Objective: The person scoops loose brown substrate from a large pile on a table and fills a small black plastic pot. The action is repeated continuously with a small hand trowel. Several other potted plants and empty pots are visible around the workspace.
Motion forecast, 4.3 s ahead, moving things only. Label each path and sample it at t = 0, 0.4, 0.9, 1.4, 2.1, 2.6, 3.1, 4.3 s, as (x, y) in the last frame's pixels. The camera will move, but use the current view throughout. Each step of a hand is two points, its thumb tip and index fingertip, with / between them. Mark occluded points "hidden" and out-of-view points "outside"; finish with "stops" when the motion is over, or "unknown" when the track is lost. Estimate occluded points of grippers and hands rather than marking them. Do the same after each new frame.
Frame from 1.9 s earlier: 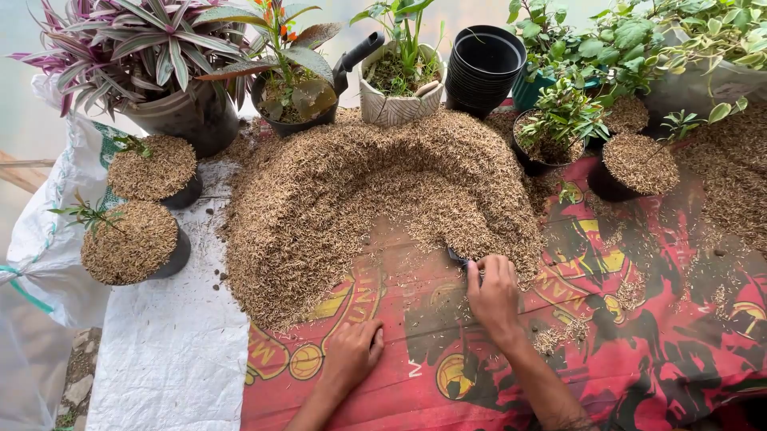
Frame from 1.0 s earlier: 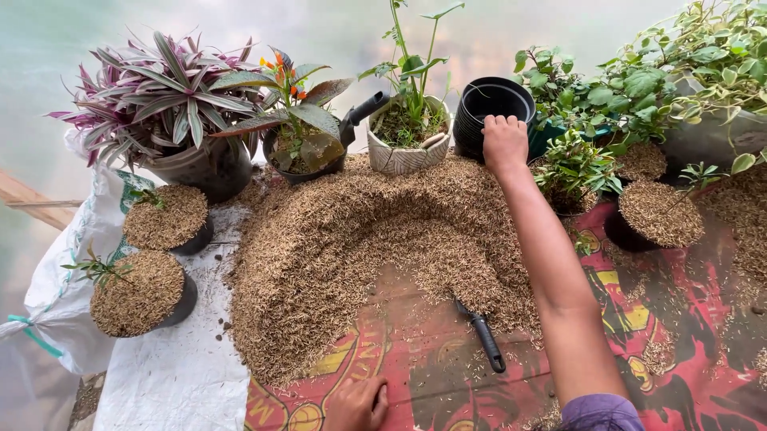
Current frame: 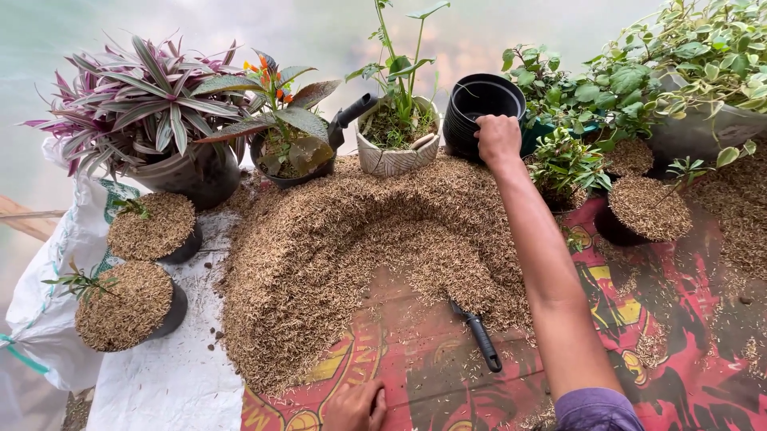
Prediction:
small black plastic pot: (487, 102) (491, 89) (469, 159) (391, 303) (401, 261) (401, 261) (402, 260) (399, 254)
black-handled hand trowel: (472, 320) (472, 320) (472, 320) (472, 320) (473, 318) (473, 317) (481, 318) (429, 267)
left hand: (379, 391)/(380, 388) (380, 390)/(381, 388) (378, 393)/(376, 394) (382, 393)/(376, 398) (380, 392)/(380, 392) (371, 322)/(375, 314) (387, 301)/(385, 291) (381, 291)/(383, 294)
right hand: (481, 134)/(474, 131) (476, 126)/(473, 125) (465, 206)/(460, 204) (427, 330)/(418, 336) (434, 307)/(441, 281) (480, 346)/(488, 332) (484, 332)/(494, 325) (443, 282)/(442, 273)

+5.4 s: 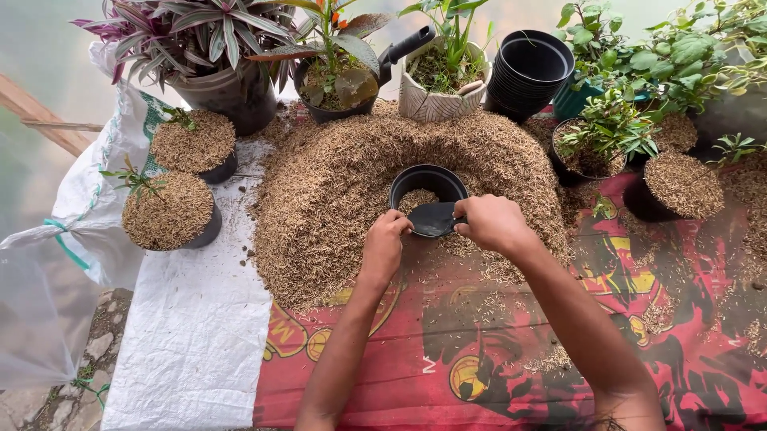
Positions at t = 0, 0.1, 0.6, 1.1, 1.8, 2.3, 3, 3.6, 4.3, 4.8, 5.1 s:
black-handled hand trowel: (443, 219) (445, 218) (443, 216) (457, 211) (440, 217) (452, 216) (503, 265) (485, 261) (499, 250) (494, 231) (469, 211)
right hand: (458, 229)/(457, 223) (461, 227)/(461, 220) (454, 229)/(454, 222) (473, 222)/(473, 216) (452, 232)/(451, 223) (465, 228)/(468, 221) (524, 299)/(523, 279) (490, 281)/(495, 267) (505, 274)/(512, 259) (503, 252)/(509, 236) (483, 231)/(484, 215)

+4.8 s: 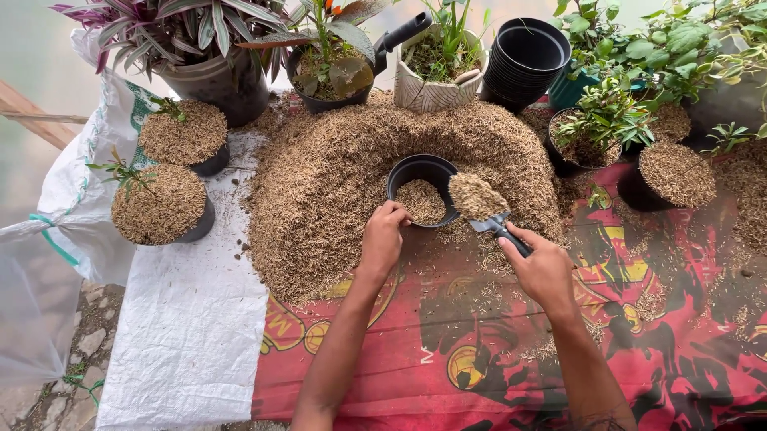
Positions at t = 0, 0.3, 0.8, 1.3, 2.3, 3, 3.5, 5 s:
black-handled hand trowel: (493, 221) (467, 202) (454, 199) (453, 202) (453, 193) (462, 207) (453, 211) (442, 200)
right hand: (501, 242)/(507, 227) (481, 222)/(482, 206) (465, 212)/(466, 204) (468, 212)/(466, 203) (465, 207)/(466, 197) (471, 213)/(482, 207) (462, 213)/(474, 212) (454, 214)/(456, 204)

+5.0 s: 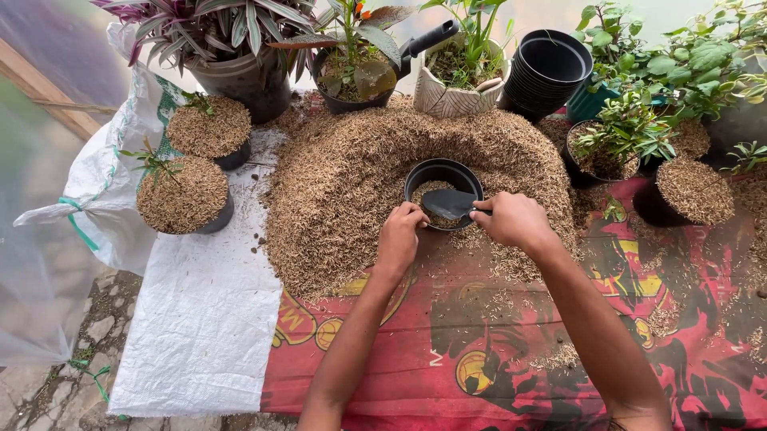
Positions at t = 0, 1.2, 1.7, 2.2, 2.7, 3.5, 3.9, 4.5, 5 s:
black-handled hand trowel: (459, 205) (512, 242) (493, 265) (517, 249) (509, 219) (492, 242) (522, 238) (486, 213) (474, 214)
right hand: (471, 218)/(472, 209) (529, 272)/(529, 254) (504, 292)/(507, 279) (523, 274)/(532, 261) (515, 256)/(522, 236) (497, 264)/(499, 251) (530, 266)/(535, 250) (501, 227)/(500, 219) (487, 218)/(488, 215)

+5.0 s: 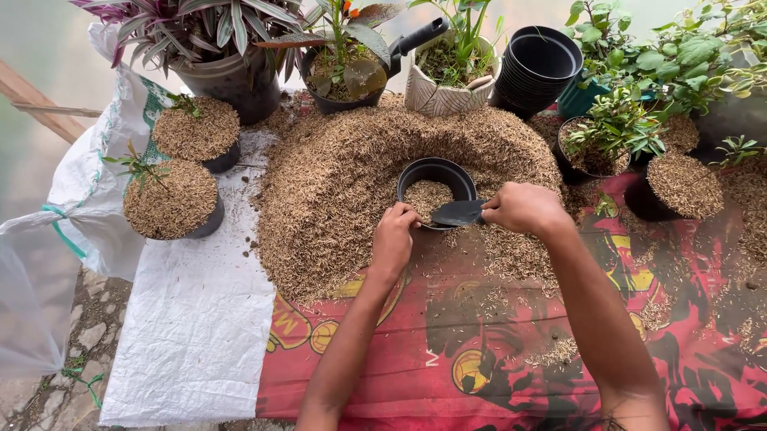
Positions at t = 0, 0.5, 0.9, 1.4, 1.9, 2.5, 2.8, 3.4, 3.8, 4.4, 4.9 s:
black-handled hand trowel: (467, 212) (456, 203) (463, 196) (464, 211) (461, 212) (468, 203) (469, 199) (457, 199) (453, 204) (459, 214) (463, 211)
right hand: (481, 216)/(482, 213) (475, 216)/(470, 204) (480, 208)/(477, 196) (478, 219)/(477, 213) (480, 218)/(477, 213) (482, 212)/(488, 214) (483, 211)/(488, 205) (473, 214)/(469, 204) (471, 218)/(467, 206) (474, 221)/(472, 216) (474, 215)/(475, 213)

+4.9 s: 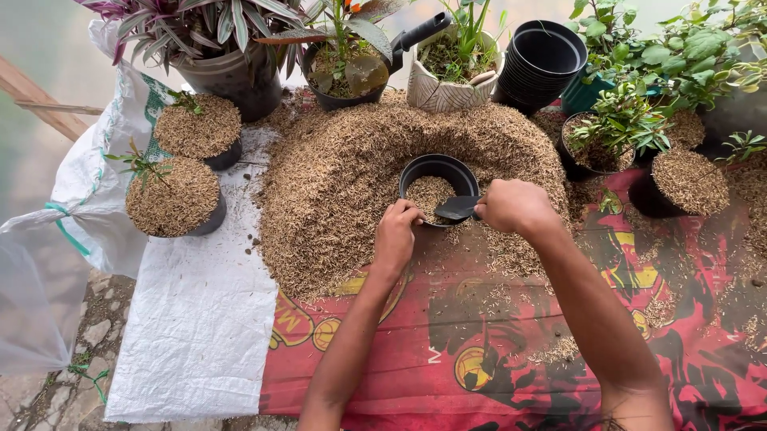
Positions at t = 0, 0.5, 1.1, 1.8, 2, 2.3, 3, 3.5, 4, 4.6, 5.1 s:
black-handled hand trowel: (465, 207) (461, 210) (468, 207) (460, 202) (461, 213) (524, 244) (517, 272) (520, 236) (521, 222) (492, 259) (494, 244)
right hand: (476, 211)/(477, 210) (474, 207)/(485, 204) (480, 206)/(495, 204) (474, 211)/(474, 205) (477, 222)/(475, 217) (538, 277)/(541, 262) (526, 293)/(534, 281) (529, 265)/(537, 248) (529, 257)/(536, 240) (509, 286)/(508, 273) (502, 270)/(507, 256)

